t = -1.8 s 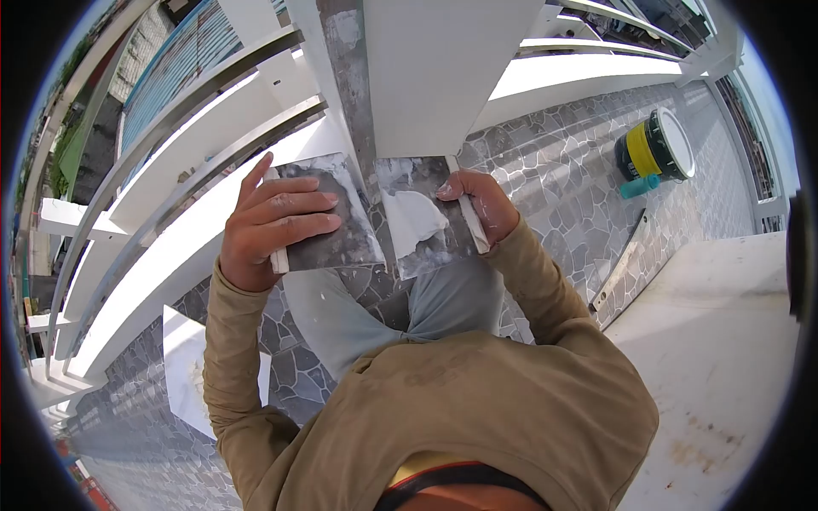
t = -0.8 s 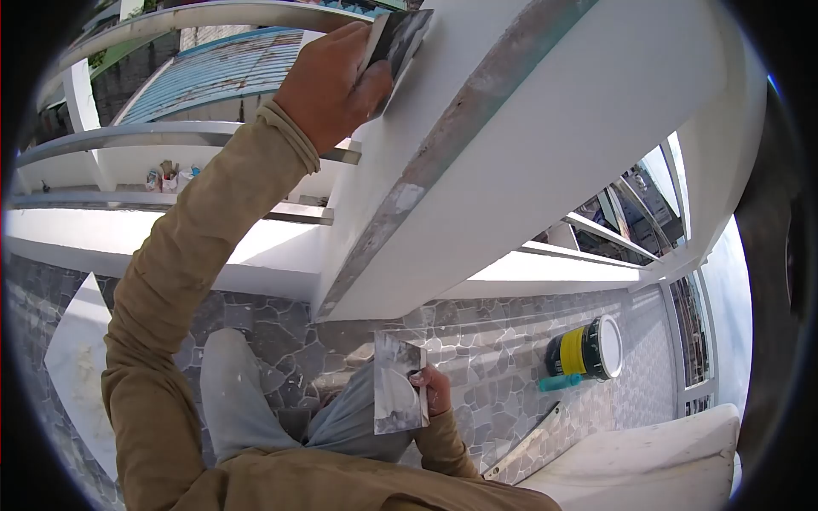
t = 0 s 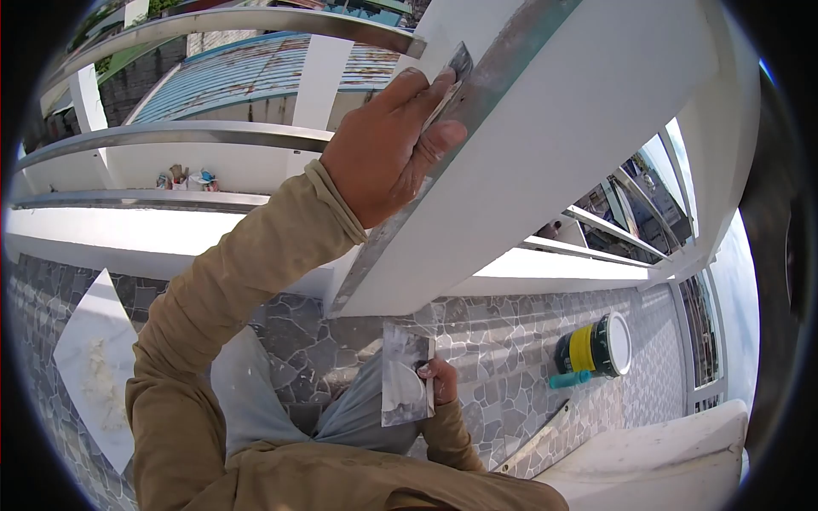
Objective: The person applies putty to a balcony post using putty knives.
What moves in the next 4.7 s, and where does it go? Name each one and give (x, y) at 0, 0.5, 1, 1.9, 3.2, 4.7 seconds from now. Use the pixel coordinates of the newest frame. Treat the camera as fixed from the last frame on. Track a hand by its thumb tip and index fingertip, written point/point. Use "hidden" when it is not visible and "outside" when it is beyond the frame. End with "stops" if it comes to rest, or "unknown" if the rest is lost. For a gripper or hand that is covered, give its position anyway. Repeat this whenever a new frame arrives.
wide steel putty knife: (449, 82) (383, 42) (416, 20) (390, 52) (376, 83) (352, 47)
wide steel putty knife: (408, 373) (399, 372) (400, 372) (400, 370) (395, 365) (389, 367)
left hand: (465, 135)/(447, 86) (387, 36)/(373, 56) (426, 38)/(394, 68) (378, 73)/(369, 56) (365, 95)/(378, 74) (335, 79)/(345, 63)
right hand: (424, 365)/(415, 358) (420, 370)/(395, 350) (420, 373)/(399, 352) (420, 367)/(407, 350) (411, 362)/(397, 341) (410, 364)/(395, 342)

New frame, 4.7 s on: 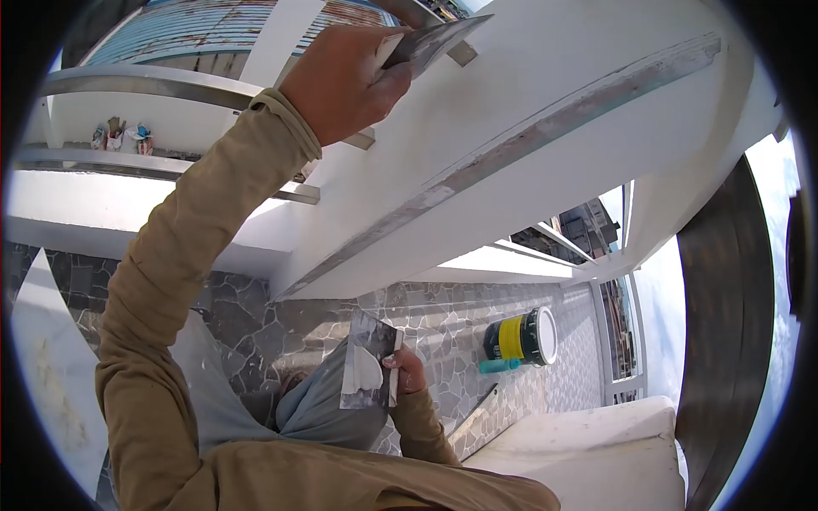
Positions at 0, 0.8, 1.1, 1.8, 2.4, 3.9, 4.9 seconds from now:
wide steel putty knife: (432, 42) (464, 61) (468, 103) (403, 76) (450, 123) (346, 136) (435, 94)
wide steel putty knife: (371, 362) (378, 365) (375, 367) (374, 365) (372, 364) (396, 355) (397, 354)
left hand: (404, 70)/(412, 53) (443, 91)/(421, 75) (432, 131)/(452, 98) (385, 103)/(371, 87) (426, 165)/(435, 128) (320, 157)/(332, 146) (424, 119)/(420, 107)
right hand: (394, 359)/(374, 336) (398, 364)/(375, 337) (395, 362)/(375, 334) (395, 367)/(375, 339) (395, 366)/(376, 337) (417, 352)/(402, 347) (414, 350)/(404, 348)

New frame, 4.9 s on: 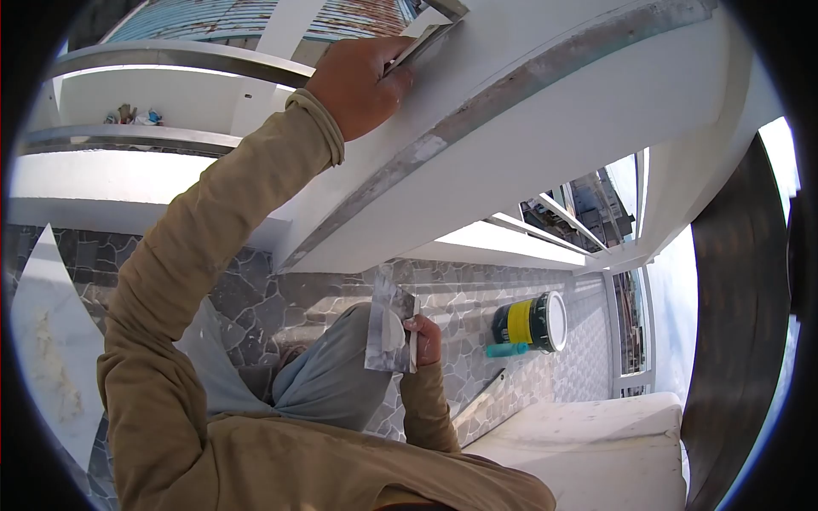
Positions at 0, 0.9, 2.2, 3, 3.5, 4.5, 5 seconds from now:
wide steel putty knife: (421, 45) (453, 178) (360, 84) (429, 141) (327, 309) outside outside
wide steel putty knife: (391, 324) (384, 326) (384, 326) (383, 325) (375, 309) (383, 328) (381, 323)
left hand: (408, 68)/(406, 58) (411, 208)/(447, 150) (347, 112)/(356, 99) (398, 181)/(424, 137) (314, 323)/(333, 311) outside outside
right hand: (409, 321)/(399, 318) (404, 320)/(401, 319) (405, 323)/(394, 313) (406, 324)/(390, 310) (398, 305)/(378, 293) (405, 323)/(395, 320) (403, 319)/(392, 316)

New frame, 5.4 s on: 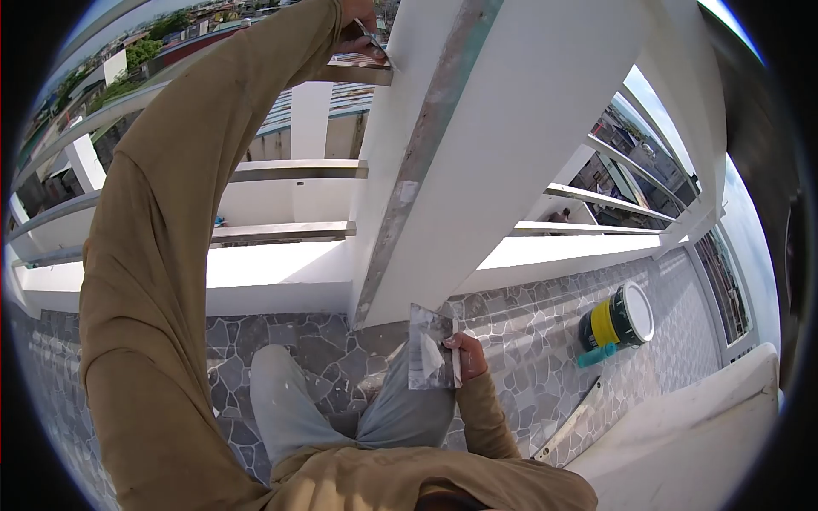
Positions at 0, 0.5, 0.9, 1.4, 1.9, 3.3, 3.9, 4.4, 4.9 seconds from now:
wide steel putty knife: (373, 42) (371, 11) (372, 37) (392, 22) (333, 11) outside outside outside outside
wide steel putty knife: (433, 347) (427, 348) (427, 349) (431, 349) (435, 349) (430, 346) (429, 347) (431, 347) (417, 340)
left hand: (369, 25)/(371, 33) outside (370, 25)/(370, 33) (351, 27)/(352, 38) (331, 6)/(331, 10) outside (347, 1)/outside outside (361, 4)/outside
right hand: (453, 339)/(447, 342) (450, 340)/(440, 339) (450, 343)/(443, 345) (455, 341)/(449, 344) (454, 344)/(448, 343) (451, 343)/(436, 335) (451, 343)/(438, 335) (452, 344)/(439, 334) (438, 337)/(428, 329)

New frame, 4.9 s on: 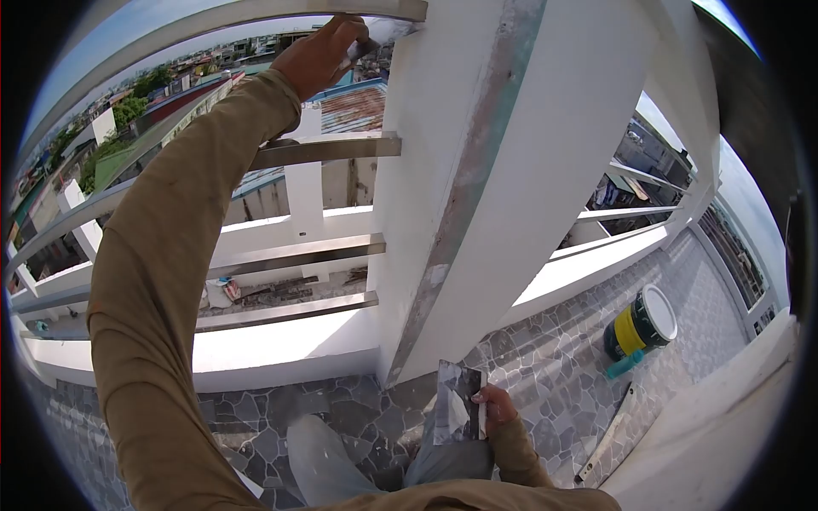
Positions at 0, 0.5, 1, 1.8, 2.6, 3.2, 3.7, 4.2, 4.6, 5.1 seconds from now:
wide steel putty knife: (372, 41) (393, 65) (389, 35) (363, 67) (412, 48) (369, 55) (405, 43) (411, 89) (308, 360) (396, 447)
wide steel putty knife: (459, 402) (457, 406) (456, 412) (460, 414) (461, 415) (455, 416) (458, 419) (457, 417) (458, 410) (418, 410)
left hand: (351, 57)/(364, 32) (369, 86)/(404, 53) (352, 62)/(384, 29) (341, 83)/(360, 63) (391, 71)/(408, 38) (343, 81)/(373, 47) (372, 66)/(404, 32) (380, 112)/(403, 79) (297, 375)/(285, 341) (394, 453)/(399, 436)
right hand: (479, 396)/(468, 390) (477, 399)/(458, 385) (475, 402)/(461, 390) (478, 403)/(461, 392) (478, 404)/(465, 394) (474, 407)/(456, 392) (477, 406)/(464, 397) (473, 405)/(460, 399) (482, 398)/(469, 393) (438, 393)/(418, 388)

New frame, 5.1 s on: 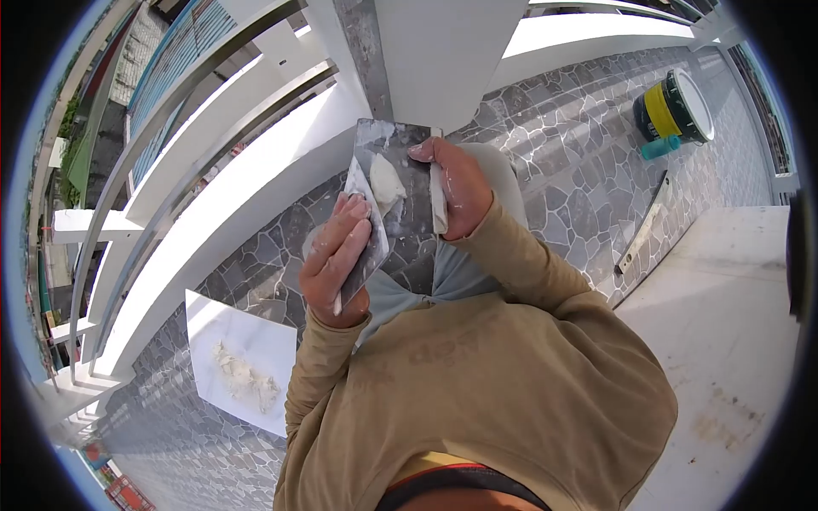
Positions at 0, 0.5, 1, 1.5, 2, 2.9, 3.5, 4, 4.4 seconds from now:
wide steel putty knife: (362, 236) (348, 230) (335, 240) (292, 245) (339, 240) (339, 233) (329, 227) (349, 216) (65, 87)
wide steel putty knife: (399, 176) (399, 177) (376, 219) (393, 121) (365, 201) (398, 204) (418, 188) (427, 178) (471, 178)
left hand: (363, 245)/(360, 218) (350, 240)/(352, 214) (308, 240)/(317, 215) (268, 266)/(273, 242) (304, 252)/(313, 232) (345, 258)/(335, 254) (330, 253)/(334, 246) (344, 242)/(356, 238) (72, 108)/(67, 84)
right hand: (419, 146)/(392, 147) (421, 134)/(392, 137) (379, 222)/(351, 195) (410, 178)/(398, 178) (360, 228)/(332, 182) (420, 151)/(388, 155) (432, 156)/(429, 161) (440, 177)/(432, 161) (483, 157)/(469, 156)

